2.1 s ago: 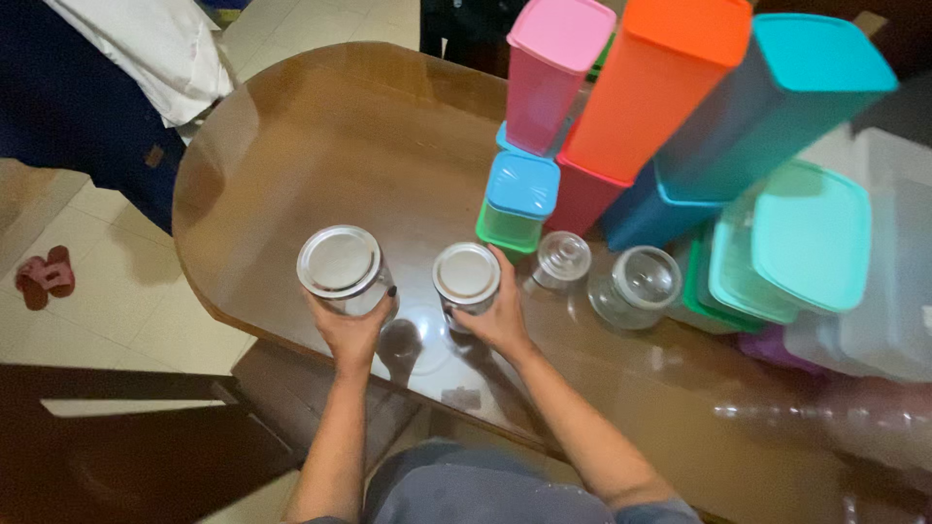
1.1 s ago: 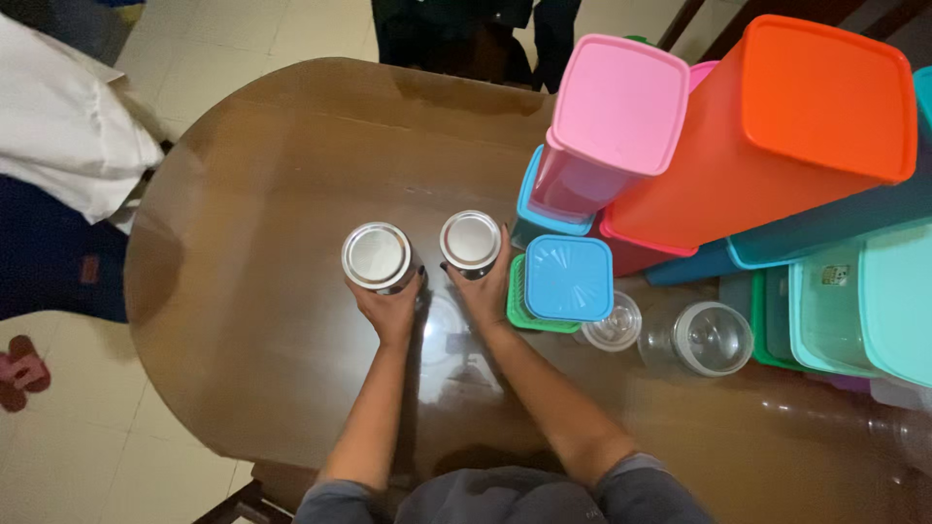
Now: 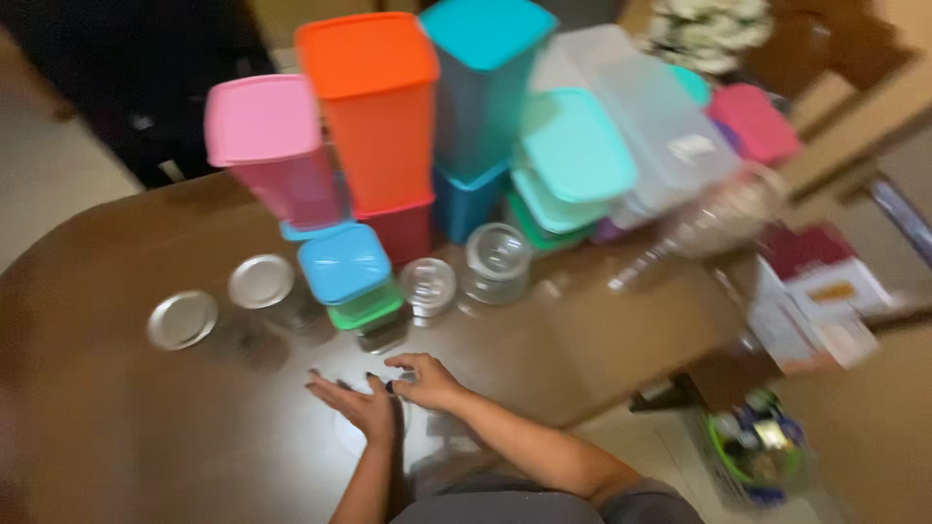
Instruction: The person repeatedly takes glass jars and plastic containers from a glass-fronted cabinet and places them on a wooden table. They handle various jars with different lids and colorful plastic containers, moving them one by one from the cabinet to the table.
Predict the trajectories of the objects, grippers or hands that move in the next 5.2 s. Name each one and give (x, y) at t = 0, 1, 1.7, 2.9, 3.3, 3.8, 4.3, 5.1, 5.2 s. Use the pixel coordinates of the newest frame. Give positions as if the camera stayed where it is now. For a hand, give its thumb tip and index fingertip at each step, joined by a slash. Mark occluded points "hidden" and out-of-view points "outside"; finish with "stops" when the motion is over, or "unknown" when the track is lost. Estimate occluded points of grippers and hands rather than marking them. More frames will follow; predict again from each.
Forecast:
left hand: (371, 378)/(315, 373) outside unknown
right hand: (394, 386)/(388, 362) outside unknown

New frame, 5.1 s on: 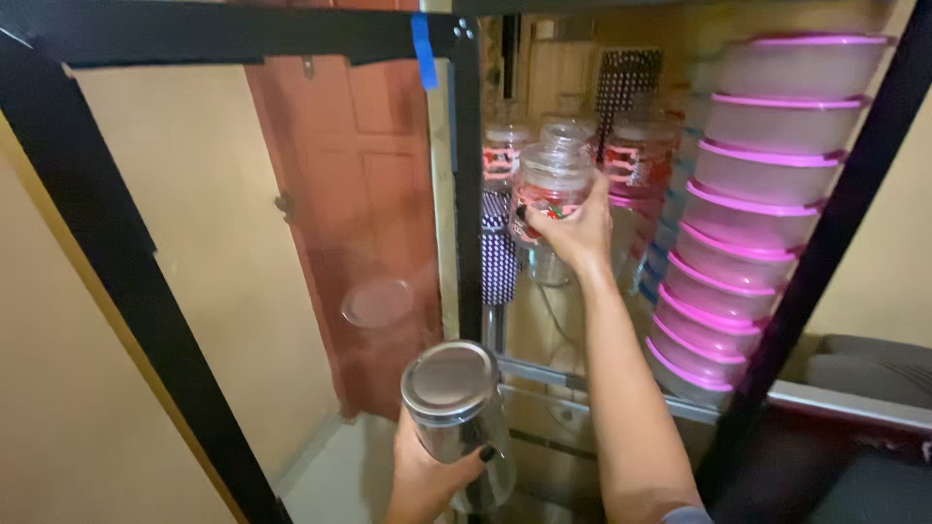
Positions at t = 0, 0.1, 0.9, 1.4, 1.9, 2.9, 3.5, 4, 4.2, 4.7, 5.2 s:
tall glass jar with silver lid: (459, 422) (446, 434) outside hidden hidden hidden hidden hidden hidden hidden hidden
small strawberry-print glass jar: (553, 196) (555, 221) outside hidden hidden hidden hidden hidden hidden hidden hidden
left hand: (486, 447)/(444, 377) (473, 458)/(434, 394) outside unknown
right hand: (532, 212)/(588, 171) (533, 236)/(586, 188) outside unknown

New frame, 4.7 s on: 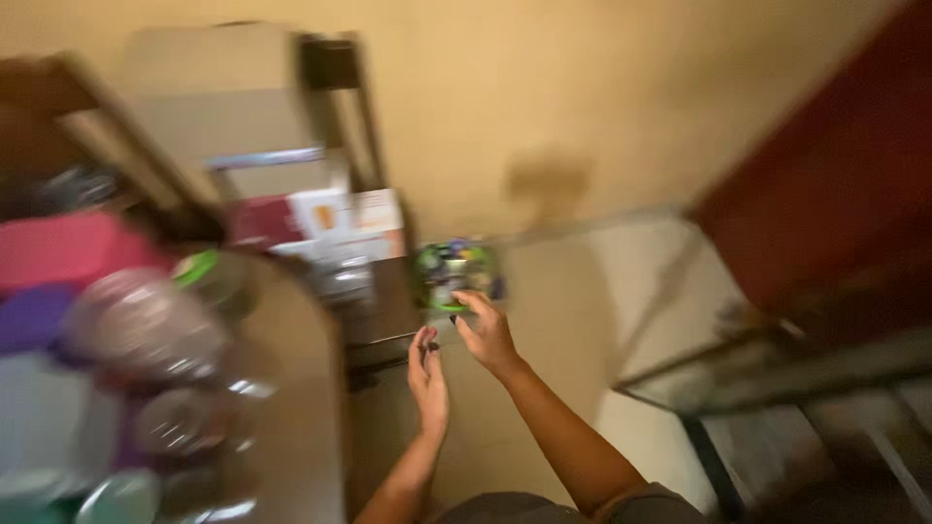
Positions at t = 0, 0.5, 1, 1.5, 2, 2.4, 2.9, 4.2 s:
left hand: (436, 350)/(424, 327) (817, 398)/(846, 385) outside outside outside outside outside outside
right hand: (457, 318)/(455, 293) outside outside outside outside outside outside outside

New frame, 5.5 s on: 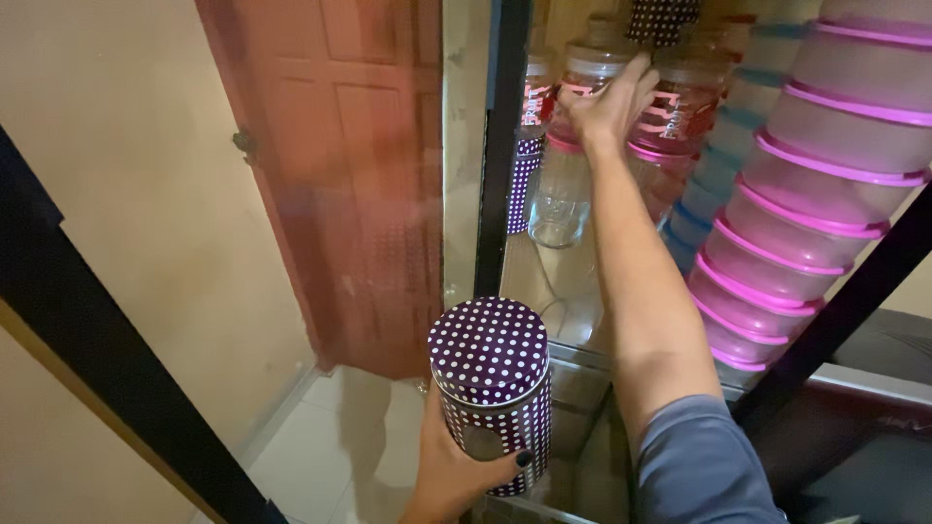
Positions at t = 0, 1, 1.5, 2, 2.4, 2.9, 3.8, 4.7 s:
purple polka-dot canister: (492, 393) (438, 412) outside hidden hidden hidden hidden hidden
strawberry-print glass jar: (597, 84) (595, 183) (316, 517) hidden hidden hidden hidden hidden
left hand: (521, 459)/(463, 357) (479, 477)/(418, 400) outside unknown
right hand: (563, 95)/(649, 50) (582, 194)/(663, 142) (366, 496)/(386, 383) unknown

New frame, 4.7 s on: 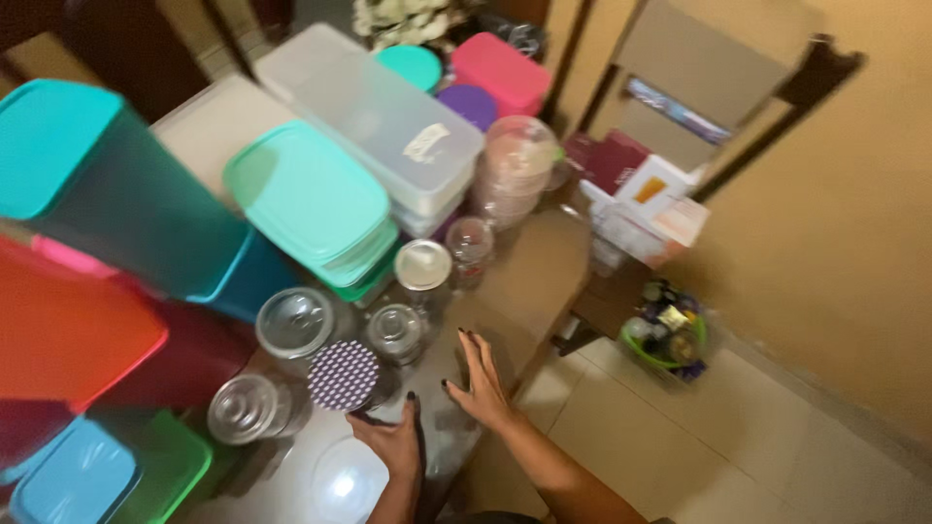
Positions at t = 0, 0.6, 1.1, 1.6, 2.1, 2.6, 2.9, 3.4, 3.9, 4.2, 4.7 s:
left hand: (411, 401)/(353, 399) (684, 491)/(638, 425) outside unknown
right hand: (447, 385)/(462, 330) outside/(805, 517) outside unknown

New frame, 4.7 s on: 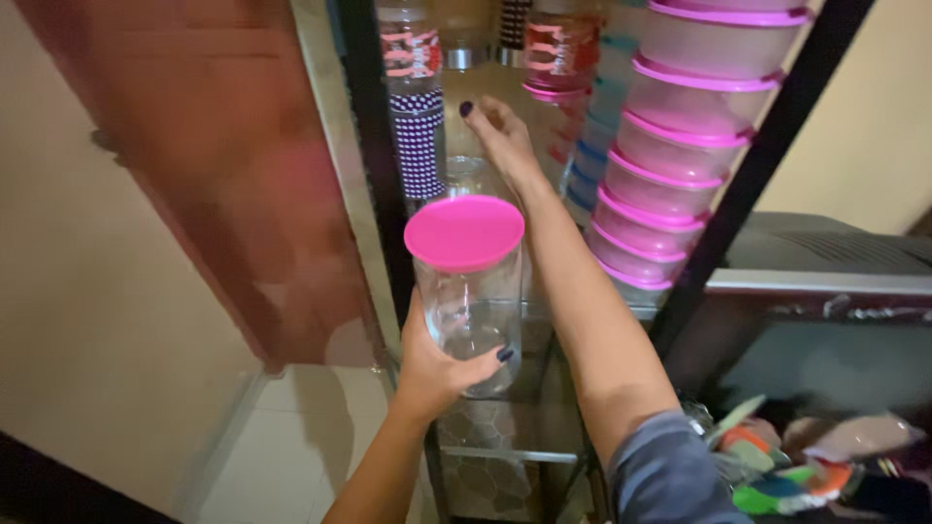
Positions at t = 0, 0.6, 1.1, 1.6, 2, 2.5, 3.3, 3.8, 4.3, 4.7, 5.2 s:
clear jar with pink lid: (469, 295) (377, 242) (392, 263) (406, 318) (274, 481) outside hidden hidden hidden hidden hidden
strawberry-print glass jar: (409, 49) (415, 10) (438, 20) (379, 51) (85, 478) outside hidden hidden hidden hidden hidden
left hand: (499, 353)/(452, 270) (447, 343)/(402, 265) (456, 360)/(414, 281) (463, 395)/(417, 312) (393, 494)/(339, 413) outside unknown
right hand: (468, 105)/(480, 94) (434, 44)/(459, 19) (447, 43)/(494, 27) (483, 89)/(520, 30) (463, 291)/(521, 210) outside unknown

